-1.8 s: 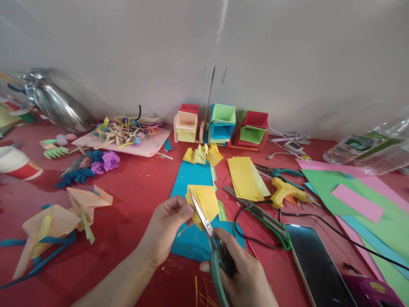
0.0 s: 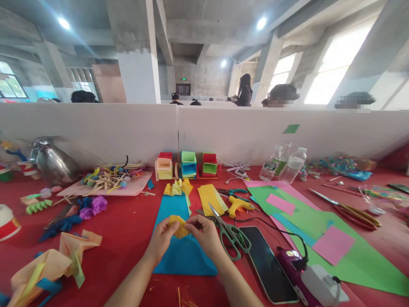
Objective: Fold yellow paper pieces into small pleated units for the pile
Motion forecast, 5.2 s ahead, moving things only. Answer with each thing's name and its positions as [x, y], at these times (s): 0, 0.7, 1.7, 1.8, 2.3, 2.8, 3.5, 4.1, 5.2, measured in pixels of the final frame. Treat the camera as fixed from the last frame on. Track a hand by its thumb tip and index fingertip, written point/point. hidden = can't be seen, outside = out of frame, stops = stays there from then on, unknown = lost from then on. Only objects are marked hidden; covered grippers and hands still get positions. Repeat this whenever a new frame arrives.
small yellow paper piece: [179, 227] [178, 230] [176, 218] [176, 218] [180, 223] [180, 220] [178, 221] [176, 229] [178, 220]
left hand: [180, 220]/[182, 223] [181, 220]/[178, 226] [181, 222]/[181, 229] [181, 221]/[179, 229] [180, 227]/[179, 234] [178, 224]/[179, 214] [173, 226]/[177, 212] [174, 226]/[186, 222] [171, 216]/[176, 209]
right hand: [185, 223]/[187, 226] [183, 225]/[185, 231] [183, 227]/[181, 228] [181, 228]/[179, 228] [184, 227]/[181, 224] [184, 225]/[181, 215] [182, 227]/[179, 214] [186, 221]/[181, 215] [187, 221]/[183, 217]

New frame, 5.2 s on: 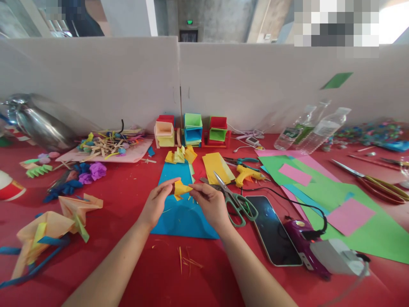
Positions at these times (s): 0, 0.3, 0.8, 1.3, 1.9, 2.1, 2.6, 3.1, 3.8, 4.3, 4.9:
left hand: [174, 185]/[179, 178] [181, 189]/[179, 178] [183, 192]/[178, 179] [182, 191]/[178, 179] [182, 192]/[182, 185] [181, 191]/[183, 183] [183, 192]/[185, 184] [182, 191]/[184, 182] [185, 199]/[184, 181] [181, 201]/[185, 197] [179, 193]/[179, 194]
right hand: [191, 191]/[187, 187] [189, 193]/[184, 188] [190, 193]/[185, 189] [190, 193]/[185, 188] [189, 193]/[185, 191] [190, 192]/[185, 192] [190, 193]/[185, 194] [189, 193]/[186, 193] [191, 192]/[187, 193] [193, 191]/[194, 195] [188, 193]/[187, 193]

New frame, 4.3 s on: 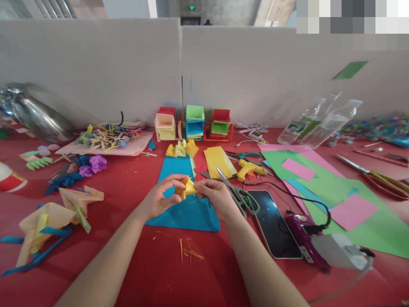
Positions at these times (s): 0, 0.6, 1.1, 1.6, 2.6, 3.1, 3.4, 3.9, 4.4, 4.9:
left hand: [183, 194]/[187, 190] [180, 186]/[181, 187] [181, 185]/[183, 185] [172, 181]/[181, 182] [179, 183]/[181, 188] [175, 182]/[176, 183] [176, 183]/[178, 185] [181, 193]/[186, 192] [181, 190]/[183, 189] [183, 185]/[186, 182]
right hand: [195, 184]/[195, 188] [190, 187]/[189, 186] [190, 187]/[187, 185] [188, 188]/[183, 184] [189, 187]/[190, 189] [189, 186]/[190, 184] [191, 186]/[191, 186] stops

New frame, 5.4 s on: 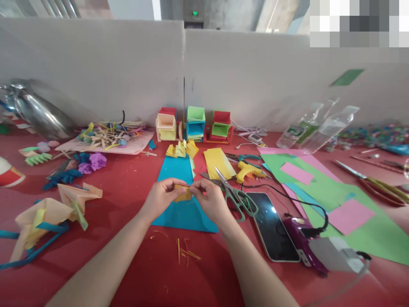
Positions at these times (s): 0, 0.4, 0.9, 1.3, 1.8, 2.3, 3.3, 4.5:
small yellow paper piece: [183, 194] [185, 200] [188, 207] [188, 207] [193, 203] [188, 205] [188, 201] [189, 182]
left hand: [186, 187]/[187, 186] [187, 189]/[189, 191] [190, 194]/[187, 202] [189, 195]/[185, 201] [191, 196]/[191, 200] [193, 198]/[191, 197] [191, 193]/[189, 193] [186, 186]/[180, 191]
right hand: [192, 188]/[190, 192] [191, 187]/[188, 190] [190, 189]/[192, 195] [187, 190]/[191, 194] [192, 187]/[194, 192] [189, 190]/[191, 193] [194, 190]/[190, 180] [194, 188]/[192, 182]

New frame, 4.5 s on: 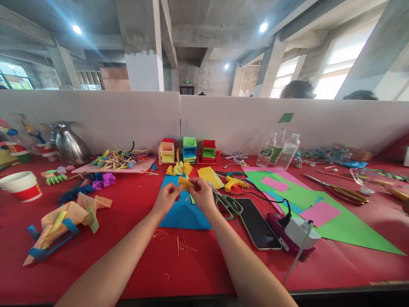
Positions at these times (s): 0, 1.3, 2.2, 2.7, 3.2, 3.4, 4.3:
small yellow paper piece: [185, 183] [179, 186] [180, 186] [182, 189] [184, 189] [183, 190] [178, 197]
left hand: [183, 186]/[178, 192] [182, 189]/[183, 184] [177, 192]/[183, 179] [176, 195]/[188, 178] [177, 197]/[190, 181] [178, 197]/[189, 181] [180, 190]/[183, 187]
right hand: [189, 189]/[187, 184] [183, 191]/[177, 181] [184, 186]/[181, 184] [186, 184]/[186, 187] [188, 185]/[189, 188] [187, 185]/[188, 188] [182, 192]/[176, 190]

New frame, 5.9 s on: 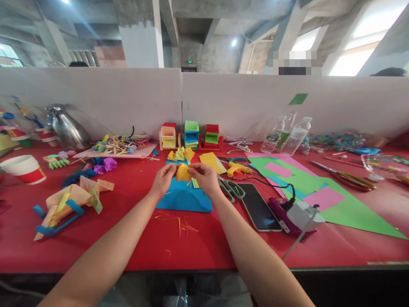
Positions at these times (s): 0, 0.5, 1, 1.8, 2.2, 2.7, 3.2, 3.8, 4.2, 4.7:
small yellow paper piece: [183, 173] [180, 177] [182, 182] [185, 183] [183, 184] [184, 183] [183, 180] [180, 174] stops
left hand: [178, 166]/[179, 169] [181, 171]/[182, 173] [183, 174]/[180, 183] [186, 180]/[186, 179] [183, 176]/[184, 179] [181, 186]/[186, 179] [182, 178]/[183, 177] [181, 172]/[184, 170] [178, 168]/[182, 169] [182, 170]/[183, 172]
right hand: [188, 170]/[187, 168] [186, 173]/[185, 170] [187, 177]/[186, 180] [188, 177]/[186, 179] [186, 180]/[185, 179] [186, 180]/[186, 180] [187, 178]/[187, 177] [184, 173]/[185, 171] [185, 172]/[186, 169] [187, 171]/[189, 173]

